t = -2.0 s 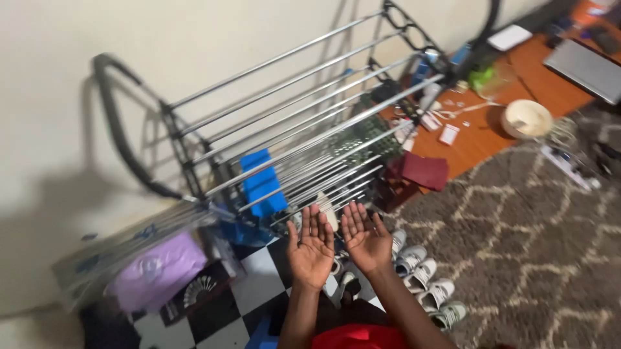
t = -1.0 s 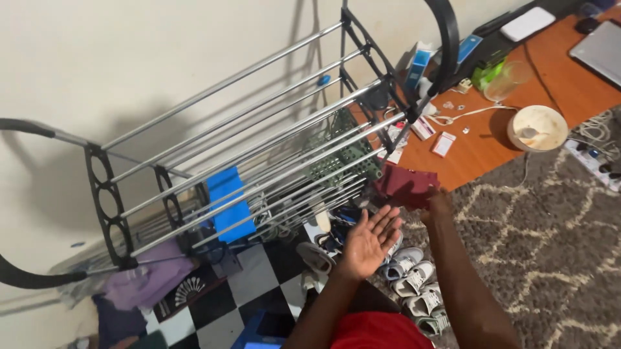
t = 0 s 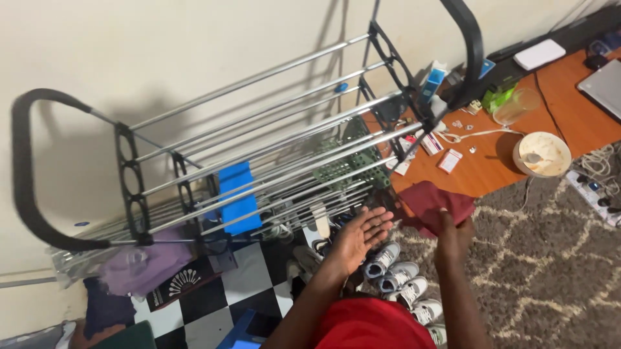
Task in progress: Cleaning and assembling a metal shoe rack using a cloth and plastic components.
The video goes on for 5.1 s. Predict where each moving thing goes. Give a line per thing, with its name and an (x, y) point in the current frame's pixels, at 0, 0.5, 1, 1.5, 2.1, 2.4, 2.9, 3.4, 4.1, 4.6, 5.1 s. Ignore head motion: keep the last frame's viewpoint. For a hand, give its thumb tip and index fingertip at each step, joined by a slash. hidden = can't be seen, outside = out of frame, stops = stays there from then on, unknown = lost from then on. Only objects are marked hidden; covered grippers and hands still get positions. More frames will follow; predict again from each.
maroon cloth: (434, 206) (368, 194) (362, 188) (380, 162) (389, 126) (373, 140) (328, 160) (374, 146) (290, 176) (334, 157) (268, 181)
left hand: (363, 209)/(383, 210) (349, 190)/(379, 191) (362, 197)/(359, 173) (374, 189)/(378, 177) (383, 163)/(375, 146) (268, 169)/(268, 168) (248, 187)/(244, 205) (252, 192)/(251, 198) (249, 194)/(248, 191) (253, 194)/(251, 197) (150, 249)/(132, 246)
right hand: (442, 210)/(447, 201) (354, 215)/(377, 196) (384, 184)/(386, 179) (405, 193)/(424, 171) (384, 154)/(406, 120) (376, 159)/(383, 123) (327, 165)/(324, 149) (376, 157)/(373, 133) (300, 184)/(296, 165) (339, 144)/(346, 151) (281, 184)/(287, 168)

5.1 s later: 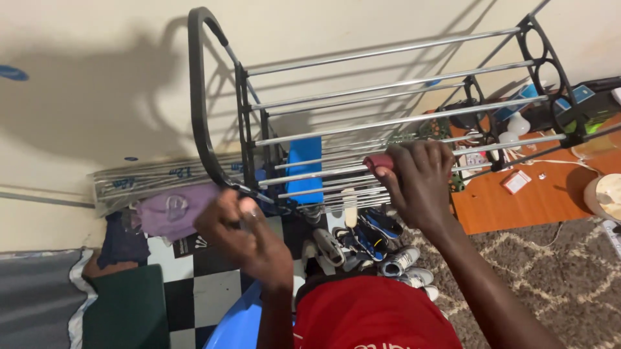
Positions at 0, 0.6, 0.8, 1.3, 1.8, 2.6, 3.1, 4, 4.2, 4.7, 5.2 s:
maroon cloth: (384, 162) (318, 176) (297, 185) (390, 171) (314, 205) (434, 170) (462, 123) (305, 174) (326, 168) (433, 143) (307, 171)
left hand: (260, 198)/(241, 190) (258, 182)/(254, 157) (257, 180)/(252, 157) (265, 178)/(260, 158) (263, 178)/(255, 159) (261, 180)/(252, 159) (232, 196)/(248, 162) (257, 131)/(261, 118) (261, 133)/(261, 122) (253, 135)/(258, 125) (256, 132)/(259, 121)
right hand: (384, 167)/(392, 152) (304, 178)/(311, 163) (278, 187)/(284, 166) (389, 178)/(389, 161) (287, 174)/(309, 183) (439, 165)/(432, 149) (493, 99)/(491, 84) (278, 147)/(281, 138) (301, 146)/(296, 132) (414, 112)/(418, 122) (283, 139)/(292, 136)

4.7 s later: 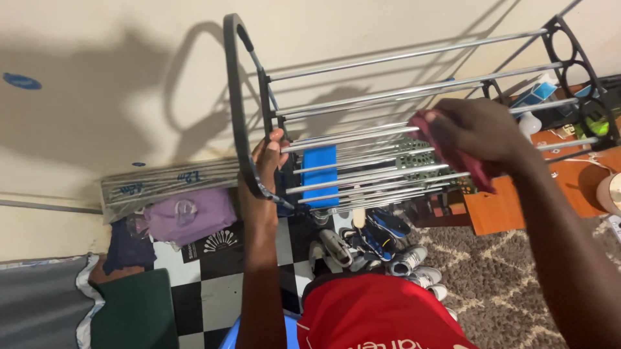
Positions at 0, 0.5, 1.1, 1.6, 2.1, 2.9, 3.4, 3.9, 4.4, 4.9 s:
maroon cloth: (450, 148) (324, 179) (526, 128) (529, 132) (442, 152) (333, 175) (344, 96) (308, 132) (307, 133) (347, 131)
left hand: (273, 145)/(275, 134) (276, 142)/(276, 130) (276, 142)/(273, 132) (275, 139)/(279, 128) (267, 141)/(269, 129) (266, 138)/(264, 126) (271, 142)/(273, 131) (276, 144)/(275, 132) (270, 146)/(268, 132) (272, 148)/(262, 133)
right hand: (432, 118)/(434, 128) (300, 147)/(309, 144) (520, 97)/(517, 104) (533, 96)/(529, 98) (404, 125)/(417, 130) (288, 152)/(290, 141) (346, 63)/(347, 65) (275, 97)/(281, 96) (281, 109)/(286, 108) (324, 115)/(326, 107)

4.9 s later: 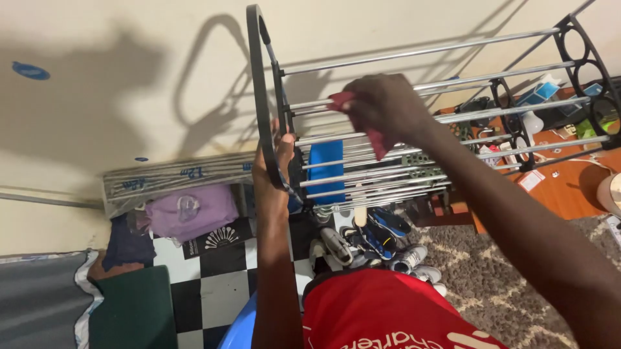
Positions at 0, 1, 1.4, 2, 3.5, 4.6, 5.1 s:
maroon cloth: (364, 121) (342, 128) (450, 97) (358, 121) (524, 68) (536, 75) (539, 62)
left hand: (290, 136)/(278, 122) (297, 135)/(274, 110) (291, 135)/(272, 111) (277, 135)/(265, 113) (282, 132)/(274, 113) (287, 131)/(275, 109) (289, 130)/(276, 110)
right hand: (342, 105)/(343, 97) (326, 109)/(336, 107) (441, 86)/(444, 87) (347, 106)/(356, 93) (500, 70)/(545, 53) (558, 62)/(573, 40) (489, 35)/(501, 25)

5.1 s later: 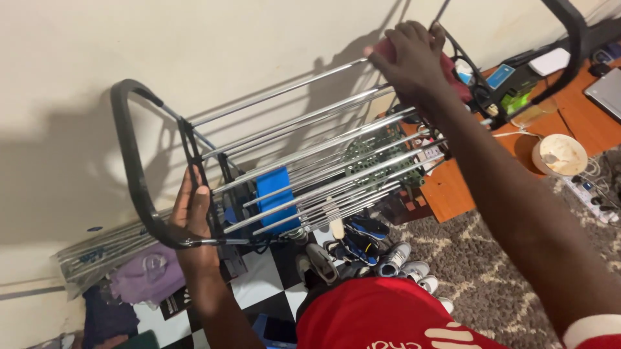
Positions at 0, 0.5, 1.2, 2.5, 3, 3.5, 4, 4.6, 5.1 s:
maroon cloth: (427, 66) (413, 73) (386, 74) (272, 137) (274, 135) (272, 138) (364, 89) (329, 110) (249, 143)
left hand: (202, 190)/(190, 171) (204, 126)/(169, 112) (197, 131)/(176, 119) (190, 137)/(181, 123) (194, 134)/(167, 120) (202, 138)/(178, 122) (203, 144)/(179, 126) (196, 141)/(172, 123) (184, 136)/(174, 125)
right hand: (376, 52)/(385, 39) (392, 52)/(400, 28) (351, 70)/(367, 70) (198, 139)/(213, 122) (200, 138)/(216, 121) (201, 138)/(217, 125) (334, 74)/(338, 75) (279, 90)/(302, 100) (191, 130)/(210, 132)

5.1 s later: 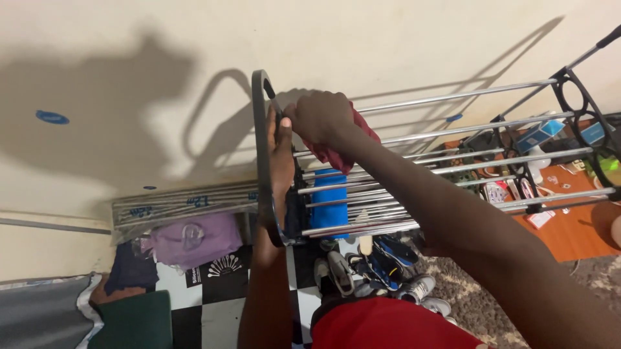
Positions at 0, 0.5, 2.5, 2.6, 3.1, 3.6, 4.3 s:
maroon cloth: (338, 141) (382, 134) (521, 122) (524, 120) (513, 89) (559, 109) (550, 98)
left hand: (285, 119)/(273, 105) (288, 122)/(277, 106) (376, 207)/(373, 184) (422, 190)/(437, 173) (587, 86)/(549, 82) (564, 101)/(531, 72) (544, 77)/(552, 61)
right hand: (290, 114)/(302, 120) (351, 123)/(363, 115) (522, 105)/(524, 97) (523, 103)/(527, 93) (519, 129)/(522, 97) outside outside

